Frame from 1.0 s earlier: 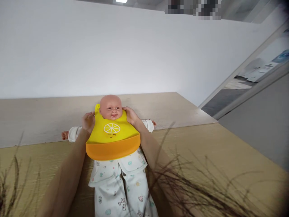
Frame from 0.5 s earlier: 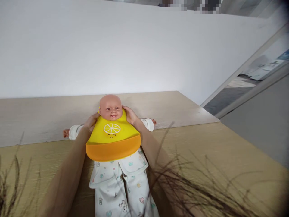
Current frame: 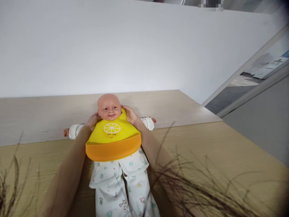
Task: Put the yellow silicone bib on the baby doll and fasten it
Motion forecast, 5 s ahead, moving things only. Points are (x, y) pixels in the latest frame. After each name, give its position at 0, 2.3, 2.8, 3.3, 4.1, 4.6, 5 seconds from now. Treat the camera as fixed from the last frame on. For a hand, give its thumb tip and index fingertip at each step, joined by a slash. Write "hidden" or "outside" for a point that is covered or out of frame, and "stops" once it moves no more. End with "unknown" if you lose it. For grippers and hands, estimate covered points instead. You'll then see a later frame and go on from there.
left hand: (105, 119)/(106, 111) (105, 115)/(104, 112) (104, 118)/(104, 114) (103, 116)/(104, 114) (103, 113)/(102, 114) (101, 111)/(97, 117) (100, 111)/(96, 115)

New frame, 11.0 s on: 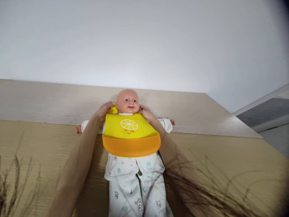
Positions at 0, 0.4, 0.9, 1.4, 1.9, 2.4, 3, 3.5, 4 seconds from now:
left hand: (116, 107)/(116, 105) (117, 103)/(117, 107) (116, 105)/(117, 108) (115, 104)/(117, 104) (117, 101)/(118, 105) (118, 103)/(118, 107) (119, 109)/(119, 109) (116, 111)/(108, 112) (115, 106)/(111, 108)
right hand: (134, 112)/(131, 107) (135, 112)/(133, 108) (136, 109)/(134, 105) (135, 112)/(132, 107) (136, 107)/(135, 101) (136, 105)/(135, 100) (137, 106)/(135, 100) stops

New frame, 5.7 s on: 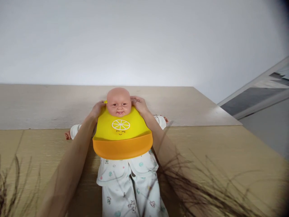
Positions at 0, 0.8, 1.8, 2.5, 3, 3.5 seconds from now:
yellow silicone bib: (122, 132) (121, 131) (120, 129) (118, 126) stops
right hand: (130, 102)/(128, 99) (131, 105)/(127, 102) (129, 108)/(126, 105) (135, 113)/(133, 111) (143, 120)/(139, 115) (162, 123)/(163, 124)

